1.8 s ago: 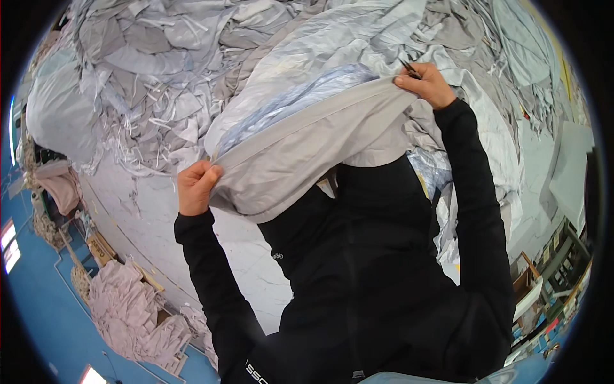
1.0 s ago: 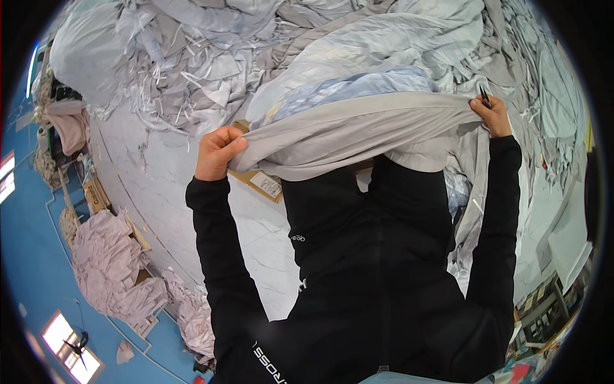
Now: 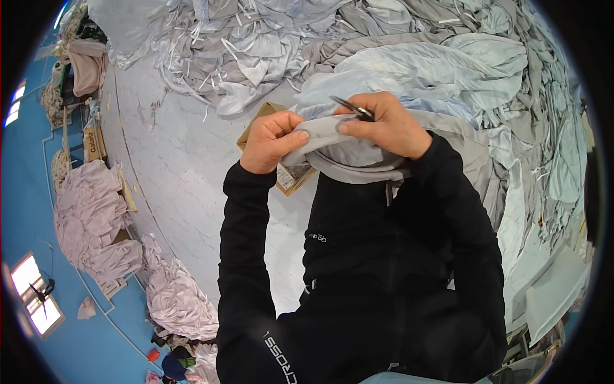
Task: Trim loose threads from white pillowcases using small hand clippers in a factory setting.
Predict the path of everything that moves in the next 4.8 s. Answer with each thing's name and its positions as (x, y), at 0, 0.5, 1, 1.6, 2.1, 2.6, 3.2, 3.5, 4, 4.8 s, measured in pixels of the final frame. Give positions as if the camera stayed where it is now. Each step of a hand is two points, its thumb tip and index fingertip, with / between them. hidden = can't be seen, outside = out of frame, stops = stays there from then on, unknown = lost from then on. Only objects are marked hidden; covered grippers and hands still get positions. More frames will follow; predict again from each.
light grey pillowcase fabric: (357, 156) (359, 146) (372, 148) (388, 148) (403, 153) (416, 200) (420, 261) (424, 177) (430, 164) (438, 164)
small black thread clippers: (355, 109) (408, 97) (412, 96) (457, 96) (489, 108) (533, 242) (567, 244) (528, 148) (503, 135) (512, 142)
left hand: (303, 135)/(306, 128) (295, 142)/(296, 135) (307, 154)/(303, 153) (314, 147)/(306, 149) (331, 154)/(323, 153) (330, 166)/(331, 161) (268, 191)/(270, 182) (322, 128)/(317, 133) (376, 140)/(373, 128) (379, 140)/(373, 136)
right hand: (345, 125)/(341, 118) (392, 114)/(400, 116) (393, 115)/(402, 115) (436, 108)/(443, 114) (470, 117)/(473, 120) (504, 255)/(511, 242) (552, 233)/(549, 235) (512, 144)/(510, 148) (489, 132)/(489, 136) (500, 135)/(501, 130)

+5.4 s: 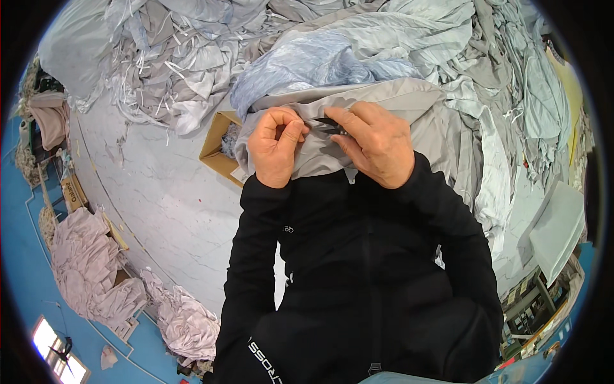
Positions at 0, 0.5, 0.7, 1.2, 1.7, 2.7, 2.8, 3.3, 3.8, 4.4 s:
light grey pillowcase fabric: (369, 100) (362, 100) (363, 101) (320, 134) (320, 134) (286, 148) (285, 148) (305, 128) (325, 128) (323, 124)
small black thread clippers: (331, 127) (323, 127) (323, 126) (352, 120) (435, 101) (331, 98) (344, 92) (395, 67) (428, 79) (445, 75)
left hand: (300, 120)/(297, 124) (303, 122)/(300, 125) (305, 122)/(301, 126) (235, 133)/(238, 137) (222, 155)/(205, 146) (267, 130)/(263, 123) (266, 130)/(265, 120) (247, 145)/(252, 131) (245, 143)/(250, 135) (262, 139)/(261, 145)
right hand: (341, 137)/(334, 111) (342, 137)/(330, 115) (343, 136)/(331, 116) (361, 129)/(356, 107) (420, 103)/(427, 92) (320, 108)/(319, 90) (328, 105)/(334, 93) (376, 85)/(387, 86) (410, 96)/(422, 96) (427, 84)/(433, 88)

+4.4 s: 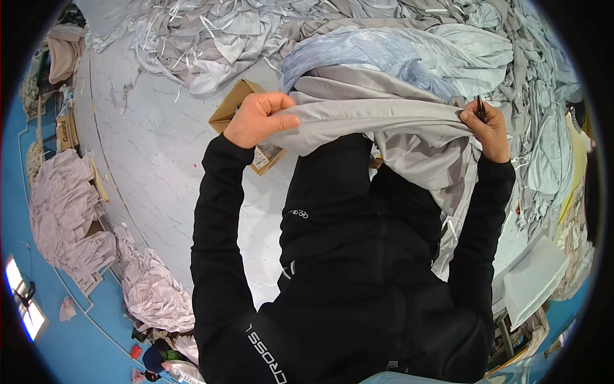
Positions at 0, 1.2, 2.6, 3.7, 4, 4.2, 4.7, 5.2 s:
light grey pillowcase fabric: (379, 117) (375, 115) (430, 145) (388, 147) (405, 154) (430, 152) (421, 123) (394, 112)
small black thread clippers: (481, 109) (479, 123) (452, 170) (470, 172) (480, 179) (506, 145) (489, 120) (487, 118)
left hand: (298, 115)/(293, 120) (270, 125)/(260, 110) (399, 133)/(396, 119) (293, 154)/(289, 140) (269, 141)/(268, 138) (266, 96)/(265, 97) (280, 73)/(280, 76) (279, 82)/(279, 83)
right hand: (463, 112)/(467, 117) (462, 124)/(467, 128) (435, 174)/(441, 174) (451, 171)/(455, 171) (461, 180)/(467, 177) (487, 143)/(486, 141) (473, 115)/(472, 117) (471, 115)/(471, 119)

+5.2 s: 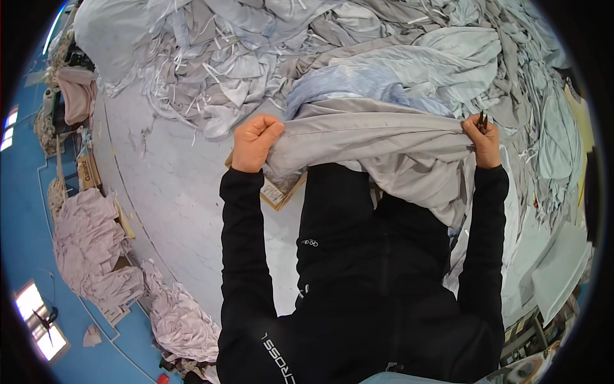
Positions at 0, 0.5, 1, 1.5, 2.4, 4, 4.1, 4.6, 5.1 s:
light grey pillowcase fabric: (379, 142) (377, 141) (411, 135) (354, 134) (359, 135) (316, 151) (343, 138) (372, 135) (411, 147)
small black thread clippers: (482, 122) (482, 120) (352, 137) (398, 122) (417, 105) (425, 142) (466, 139) (463, 167) (468, 168)
left hand: (280, 127)/(280, 127) (279, 128)/(281, 132) (309, 138)/(308, 138) (285, 126)/(285, 122) (312, 134)/(317, 140) (124, 196)/(125, 191) (135, 188)/(123, 189) (202, 115)/(203, 113) (406, 107)/(420, 97)
right hand: (465, 123)/(466, 127) (466, 120)/(467, 125) (335, 141)/(325, 116) (369, 141)/(377, 143) (400, 114)/(402, 119) (407, 141)/(414, 124) (451, 132)/(459, 120) (452, 156)/(455, 158) (456, 161)/(456, 166)

